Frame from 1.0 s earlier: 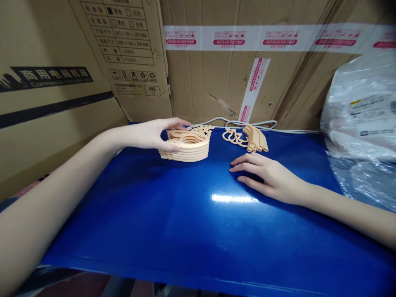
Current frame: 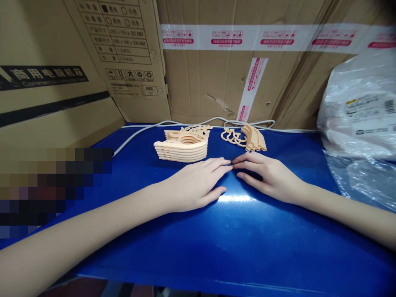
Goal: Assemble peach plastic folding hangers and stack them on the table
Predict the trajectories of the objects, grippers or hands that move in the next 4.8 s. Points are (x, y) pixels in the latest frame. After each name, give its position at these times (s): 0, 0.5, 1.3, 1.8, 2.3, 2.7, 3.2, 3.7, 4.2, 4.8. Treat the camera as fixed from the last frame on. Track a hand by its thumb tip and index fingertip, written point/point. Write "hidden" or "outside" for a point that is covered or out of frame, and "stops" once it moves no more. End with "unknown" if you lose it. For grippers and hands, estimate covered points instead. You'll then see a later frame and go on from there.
peach curved hanger arm: hidden hidden (259, 137) (260, 137) (263, 123) (241, 173) (239, 174) (243, 177) stops
peach curved hanger arm: hidden hidden (263, 134) (264, 136) (265, 120) (242, 171) (240, 170) (242, 165) (244, 168) (243, 170)
left hand: (227, 190)/(233, 170) (228, 189)/(233, 173) (227, 189)/(233, 173) (226, 189)/(232, 173) (226, 189)/(233, 172) (226, 175)/(228, 166) (220, 178)/(221, 175) (222, 170)/(225, 162) (222, 171)/(227, 166) (224, 171)/(225, 170)
right hand: (241, 175)/(230, 170) (253, 150)/(247, 150) (259, 130)/(260, 125) (257, 134)/(259, 128) (260, 122)/(258, 116) (247, 179)/(230, 168) (245, 178)/(235, 170) (249, 172)/(240, 165) (247, 173)/(241, 171) (244, 179)/(236, 171)

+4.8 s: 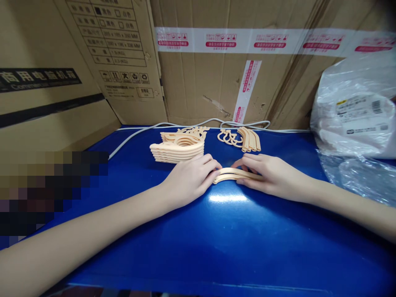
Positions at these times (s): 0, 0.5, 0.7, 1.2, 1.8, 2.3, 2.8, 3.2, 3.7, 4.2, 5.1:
peach curved hanger arm: (239, 177) (238, 177) (236, 175) (237, 175) (239, 179) (238, 184) (238, 188) (237, 191) stops
peach curved hanger arm: (239, 172) (238, 173) (236, 171) (237, 171) (237, 173) (235, 179) (235, 182) (235, 186) stops
peach plastic hanger hook: (235, 141) (235, 141) (235, 141) (235, 141) (235, 141) (235, 140) (231, 130) (235, 160) (244, 167) stops
left hand: (220, 173)/(221, 172) (221, 179)/(220, 173) (219, 177)/(217, 171) (218, 174)/(215, 173) (212, 178)/(210, 178) (221, 187)/(215, 178) (219, 183)/(216, 181) (217, 190)/(216, 186) (219, 189)/(220, 185) (222, 188)/(222, 183) (221, 193)/(226, 176)
right hand: (239, 180)/(232, 172) (240, 180)/(233, 171) (242, 178)/(234, 170) (241, 177)/(236, 173) (246, 148)/(240, 146) (237, 140)/(238, 141) (235, 133)/(236, 134) (243, 169)/(242, 171) (250, 177)/(253, 180) (247, 175)/(249, 177) (249, 166)/(245, 164)

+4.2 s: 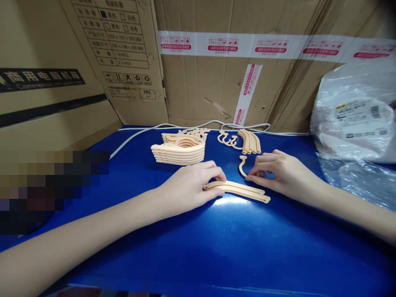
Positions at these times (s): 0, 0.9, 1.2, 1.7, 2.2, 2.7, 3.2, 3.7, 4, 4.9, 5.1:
peach notched hanger connector: hidden hidden hidden (199, 132) (199, 132) (200, 132) (200, 132) (201, 130) (217, 125) (218, 164) (218, 165)
left hand: (223, 190)/(223, 185) (222, 195)/(227, 178) (234, 190)/(232, 168) (199, 128)/(192, 127) (198, 135)/(198, 132) (205, 135)/(203, 133) (204, 136)/(201, 133) (210, 127)/(208, 128) (228, 120)/(227, 119) (229, 166)/(231, 162) (235, 159)/(239, 151)
right hand: (248, 177)/(249, 180) (250, 168)/(246, 166) (249, 168)/(245, 166) (249, 168)/(245, 166) stops

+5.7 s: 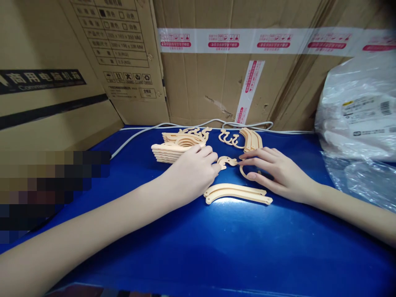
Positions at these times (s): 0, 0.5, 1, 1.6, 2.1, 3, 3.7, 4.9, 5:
peach curved hanger arm: (239, 195) (239, 195) (239, 195) (246, 198) (254, 191) (206, 175) (215, 169) (224, 169) (226, 171)
peach plastic hanger hook: (245, 170) (245, 170) (245, 170) (247, 171) (252, 153) (248, 157) (243, 151) stops
left hand: (216, 172)/(215, 169) (214, 174)/(216, 169) (220, 197)/(219, 192) (225, 193)/(221, 193) (234, 178)/(231, 178) (230, 194)/(217, 175) (220, 174)/(213, 173) (226, 175)/(225, 172) (228, 178)/(225, 176)
right hand: (250, 175)/(240, 167) (252, 169)/(237, 164) (254, 165)/(243, 160) (253, 163)/(248, 163) (247, 164)/(248, 170) (245, 168)/(244, 172) (240, 159)/(245, 169) (243, 155)/(248, 167) (242, 156)/(244, 165)

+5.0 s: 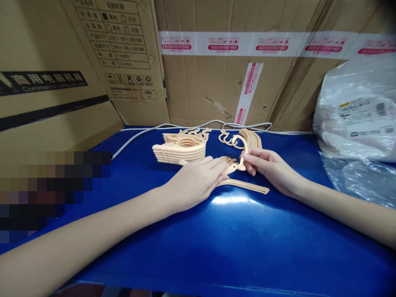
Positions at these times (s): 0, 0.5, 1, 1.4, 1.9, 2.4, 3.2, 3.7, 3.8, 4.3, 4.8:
peach curved hanger arm: (226, 171) (227, 172) (228, 171) (228, 169) (231, 170) (233, 170) (240, 172) (227, 166) (228, 167) (233, 174) (230, 172)
left hand: (228, 177)/(225, 176) (229, 178)/(228, 174) (228, 177)/(231, 172) (228, 175)/(233, 168) (231, 176)/(237, 167) (232, 177)/(238, 167) (234, 178)/(240, 168) (226, 172)/(228, 169) (227, 174)/(230, 170) (231, 180)/(236, 172) (232, 178)/(235, 174)
right hand: (242, 156)/(244, 165) (245, 157)/(245, 154) (243, 159)/(240, 153) (243, 159)/(241, 153) (245, 158)/(243, 154) (245, 156)/(242, 154) (244, 160)/(241, 158) (246, 156)/(242, 154) (246, 155)/(244, 153) (244, 158)/(245, 157) (245, 157)/(236, 150)

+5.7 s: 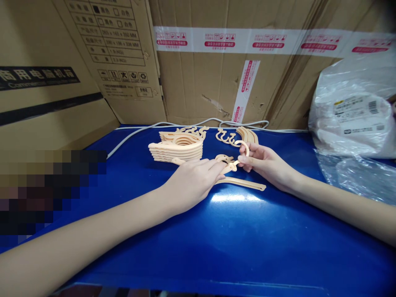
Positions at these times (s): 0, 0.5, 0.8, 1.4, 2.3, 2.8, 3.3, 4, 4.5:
peach curved hanger arm: (224, 170) (222, 172) (220, 174) (207, 168) (199, 187) stops
peach curved hanger arm: (238, 182) (238, 182) (238, 182) (228, 181) (230, 177) (242, 175) (244, 173) (245, 176) (244, 178)
peach plastic hanger hook: (242, 152) (241, 153) (240, 155) (233, 147) (225, 148) (220, 150) (221, 155) (227, 158) (224, 155)
left hand: (225, 174)/(226, 169) (223, 175)/(228, 168) (218, 178)/(226, 172) (216, 170)/(222, 165) (229, 173)/(228, 174) (223, 167)/(228, 169) (225, 169)/(229, 172) (230, 178)/(229, 181) (228, 175)/(225, 177)
right hand: (238, 158)/(240, 154) (237, 160)/(230, 149) (236, 163)/(228, 150) (229, 183)/(223, 176) (234, 177)/(229, 180) (234, 183)/(229, 177) (232, 181)/(226, 175) (233, 188)/(230, 185) (230, 187)/(231, 183)

